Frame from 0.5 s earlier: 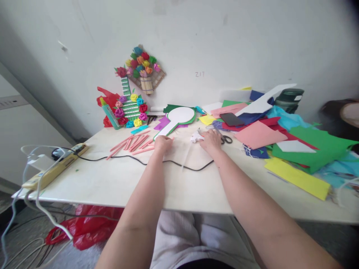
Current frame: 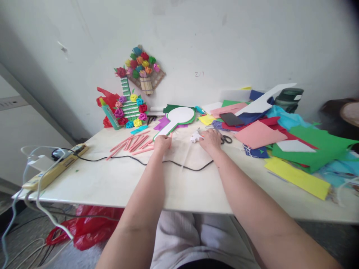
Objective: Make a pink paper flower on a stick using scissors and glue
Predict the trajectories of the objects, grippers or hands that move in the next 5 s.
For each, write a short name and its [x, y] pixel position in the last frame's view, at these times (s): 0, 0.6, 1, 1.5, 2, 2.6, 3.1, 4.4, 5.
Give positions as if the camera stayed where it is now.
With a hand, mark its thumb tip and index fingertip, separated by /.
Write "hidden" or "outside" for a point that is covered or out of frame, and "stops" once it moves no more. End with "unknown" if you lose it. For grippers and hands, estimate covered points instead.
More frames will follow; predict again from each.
rolled pink paper stick: [171, 138] [173, 139] [172, 137] [176, 136] [180, 137] stops
left hand: [170, 141]/[170, 142] [171, 138]/[171, 140] [171, 136]/[172, 139] [172, 134]/[174, 135] [179, 135]/[180, 137] [181, 137]/[183, 139] [182, 137]/[184, 139] [176, 134]/[177, 132] [173, 135]/[173, 133]
right hand: [201, 137]/[201, 134] [198, 137]/[198, 135] [197, 137]/[197, 135] [183, 141]/[187, 136] [181, 142]/[184, 138] [186, 142]/[185, 139] [187, 141]/[186, 138] [186, 143]/[186, 144] [182, 140]/[184, 140]

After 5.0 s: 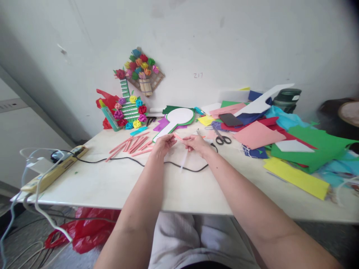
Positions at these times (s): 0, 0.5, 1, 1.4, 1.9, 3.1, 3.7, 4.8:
rolled pink paper stick: [179, 138] [175, 141] [175, 144] [176, 144] [178, 144] [176, 143] [175, 142] [182, 140]
left hand: [172, 136]/[172, 134] [170, 137]/[169, 136] [168, 140]/[168, 140] [167, 139]/[168, 140] [172, 144]/[177, 140] [173, 144]/[176, 143] [177, 141]/[176, 136] [182, 143]/[181, 140]
right hand: [181, 141]/[183, 141] [192, 133]/[193, 138] [194, 133]/[194, 138] [195, 133]/[195, 138] [198, 132]/[198, 136] [199, 132]/[199, 137] [197, 134]/[196, 137] [191, 133]/[192, 140]

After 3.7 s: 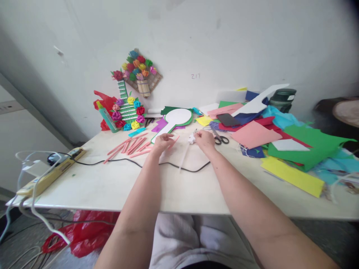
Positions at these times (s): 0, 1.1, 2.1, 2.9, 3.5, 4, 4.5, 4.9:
rolled pink paper stick: [173, 143] [180, 140] [183, 136] [182, 139] [174, 147] [173, 144] [173, 143] [172, 141]
left hand: [175, 142]/[174, 137] [180, 143]/[179, 140] [178, 141]/[178, 134] [177, 138]/[175, 140] [166, 144]/[165, 145] [164, 144]/[164, 145] [165, 143]/[164, 143] [163, 140]/[162, 140]
right hand: [195, 134]/[194, 137] [189, 134]/[190, 140] [193, 131]/[194, 137] [189, 133]/[190, 140] [199, 128]/[198, 135] [190, 137]/[188, 137] [182, 146]/[179, 139] [181, 145]/[178, 140]

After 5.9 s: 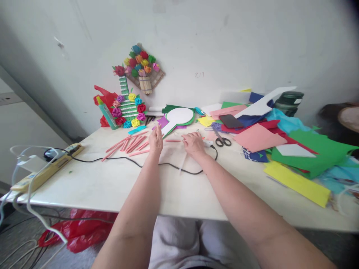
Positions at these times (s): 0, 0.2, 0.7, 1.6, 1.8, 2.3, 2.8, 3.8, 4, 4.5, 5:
left hand: [158, 126]/[162, 125] [158, 126]/[165, 126] [157, 128]/[161, 133] [143, 123]/[147, 128] [159, 124]/[160, 125] [176, 120]/[176, 123] [177, 123]/[177, 126] [185, 126]/[182, 129] [185, 125]/[183, 131] [181, 124]/[182, 132] [184, 126]/[182, 131]
right hand: [184, 141]/[181, 137] [186, 139]/[182, 138] [169, 146]/[170, 142] [179, 142]/[177, 142] [188, 133]/[189, 135] [224, 122]/[236, 119] [222, 122]/[233, 118] [238, 116]/[239, 114] [243, 122]/[239, 118] [237, 128]/[234, 124] [236, 129]/[233, 126]

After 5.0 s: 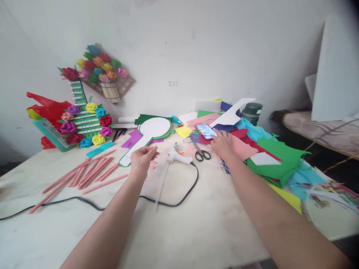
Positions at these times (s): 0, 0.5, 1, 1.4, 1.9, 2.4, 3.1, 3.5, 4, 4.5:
left hand: [158, 146]/[156, 151] [153, 144]/[153, 154] [163, 147]/[159, 155] [157, 143]/[161, 151] [159, 144]/[156, 152] [151, 142]/[151, 149] [152, 142]/[153, 151] [147, 141]/[149, 150] [152, 144]/[153, 154] [160, 146]/[156, 151]
right hand: [213, 140]/[211, 137] [202, 133]/[202, 134] [161, 155]/[155, 149] [153, 153]/[151, 150] [190, 131]/[185, 129] [215, 132]/[211, 130] [216, 133]/[211, 132] [218, 132]/[212, 131] [218, 131]/[213, 129] [213, 127]/[209, 126]

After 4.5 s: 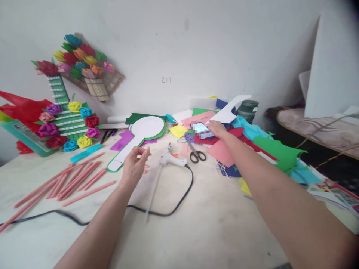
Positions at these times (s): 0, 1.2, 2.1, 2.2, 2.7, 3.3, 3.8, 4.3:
left hand: [151, 149]/[147, 155] [146, 148]/[147, 160] [147, 148]/[147, 160] [147, 148]/[147, 160] [156, 153]/[152, 158] [152, 148]/[150, 156] [143, 145]/[145, 152] [154, 149]/[154, 158]
right hand: [208, 125]/[204, 125] [209, 123]/[206, 122] [209, 128]/[205, 129] [209, 128]/[205, 128] [213, 126]/[208, 125] [172, 139]/[164, 134] [137, 162]/[140, 168] [153, 152]/[150, 149]

